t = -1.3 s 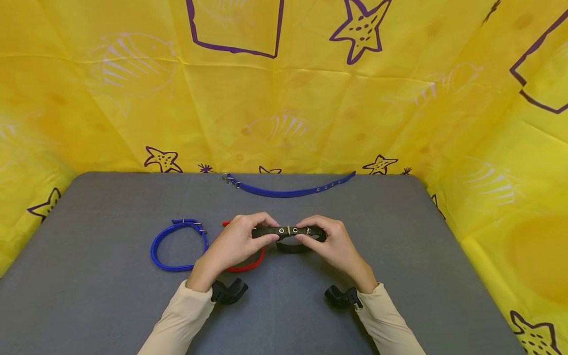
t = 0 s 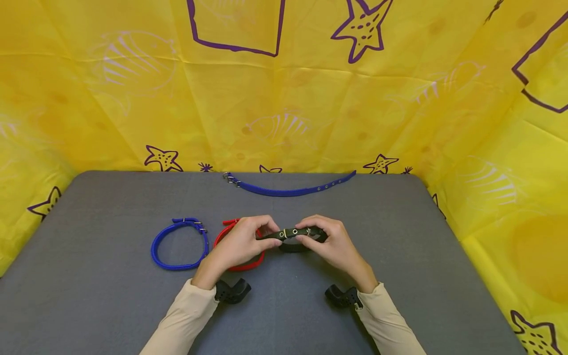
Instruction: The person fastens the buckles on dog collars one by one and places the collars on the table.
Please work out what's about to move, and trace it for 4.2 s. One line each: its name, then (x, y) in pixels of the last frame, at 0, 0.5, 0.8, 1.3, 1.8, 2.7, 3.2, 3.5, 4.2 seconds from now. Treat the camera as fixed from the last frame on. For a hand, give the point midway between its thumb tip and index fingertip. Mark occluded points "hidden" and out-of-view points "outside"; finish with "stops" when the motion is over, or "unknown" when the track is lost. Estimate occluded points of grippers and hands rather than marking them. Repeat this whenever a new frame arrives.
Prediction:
left hand: (277, 243) (280, 239) (277, 240) (279, 237) (281, 235) (282, 231) (280, 232) (280, 231) (286, 230)

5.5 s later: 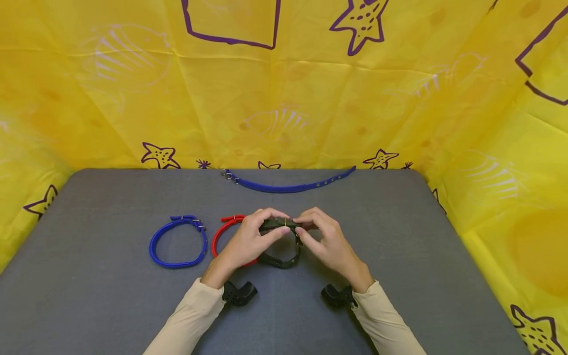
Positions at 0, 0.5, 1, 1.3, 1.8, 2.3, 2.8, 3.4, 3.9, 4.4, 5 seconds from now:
dark green dog collar: (280, 243) (285, 240) (295, 242) (291, 244) (293, 241) stops
left hand: (286, 227) (278, 219) (281, 228) (277, 227) (273, 227) (271, 231) (264, 225) (244, 206) (229, 183) (228, 173) (231, 181)
right hand: (292, 229) (293, 229) (297, 224) (295, 226) (301, 227) (309, 231) (310, 223) (321, 212) (328, 193) (331, 184) (334, 184)

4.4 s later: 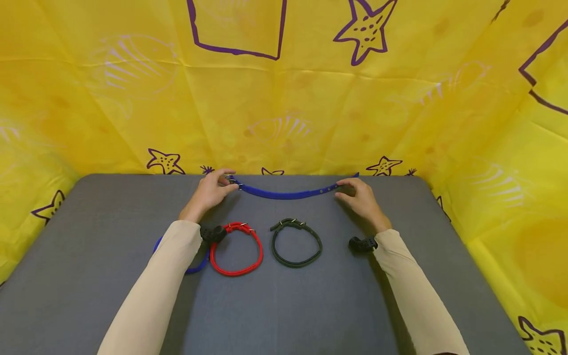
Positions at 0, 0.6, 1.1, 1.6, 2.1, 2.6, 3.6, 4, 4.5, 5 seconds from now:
blue dog collar: (291, 195) (291, 196) (292, 201) (294, 207) (296, 210) (300, 235) (302, 278) (299, 288) (299, 279) (301, 270)
left hand: (232, 178) (235, 187) (235, 187) (234, 184) (233, 178) (239, 189) (266, 231) (271, 234) (272, 232) (278, 235)
right hand: (334, 190) (337, 190) (344, 193) (343, 192) (346, 193) (346, 204) (330, 226) (326, 229) (312, 234) (304, 242)

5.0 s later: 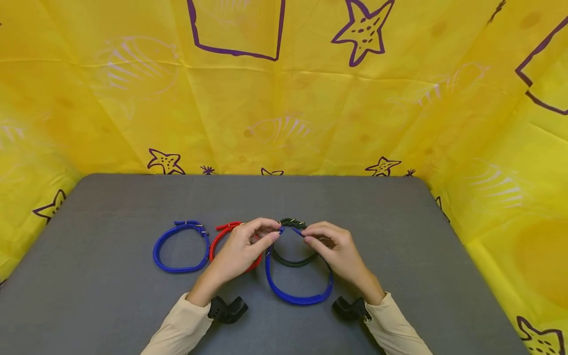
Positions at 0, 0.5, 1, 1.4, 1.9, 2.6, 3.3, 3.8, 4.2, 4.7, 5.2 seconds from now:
left hand: (277, 234) (275, 233) (275, 231) (282, 238) (284, 245) (281, 245) (284, 245) (285, 249) stops
right hand: (302, 241) (301, 241) (300, 245) (298, 248) (296, 252) (298, 249) (296, 249) (294, 248) (295, 247) (295, 249) (292, 251)

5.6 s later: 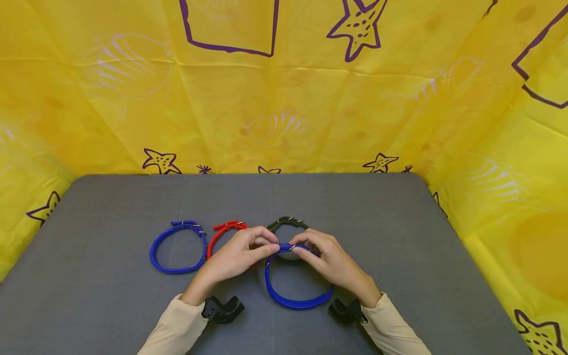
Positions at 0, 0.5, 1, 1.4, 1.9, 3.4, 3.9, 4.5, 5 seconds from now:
blue dog collar: (299, 276) (299, 277) (296, 278) (298, 269) (299, 263) stops
left hand: (276, 248) (273, 249) (270, 248) (274, 245) (266, 246) (272, 257) (270, 263) (272, 262) (277, 259)
right hand: (288, 250) (290, 253) (292, 256) (296, 253) (296, 252) (294, 258) stops

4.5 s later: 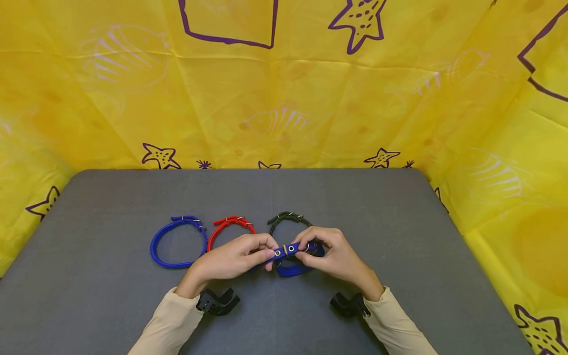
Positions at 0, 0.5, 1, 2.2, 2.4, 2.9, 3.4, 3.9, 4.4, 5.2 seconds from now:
blue dog collar: (296, 258) (297, 257) (297, 256) (295, 254) (294, 257) (282, 257) (277, 262) (277, 263) (276, 265) (281, 266)
left hand: (272, 258) (278, 255) (275, 252) (284, 254) (287, 261) (286, 249) stops
right hand: (295, 254) (296, 253) (294, 250) (294, 246) (290, 252) (292, 241) (293, 244) stops

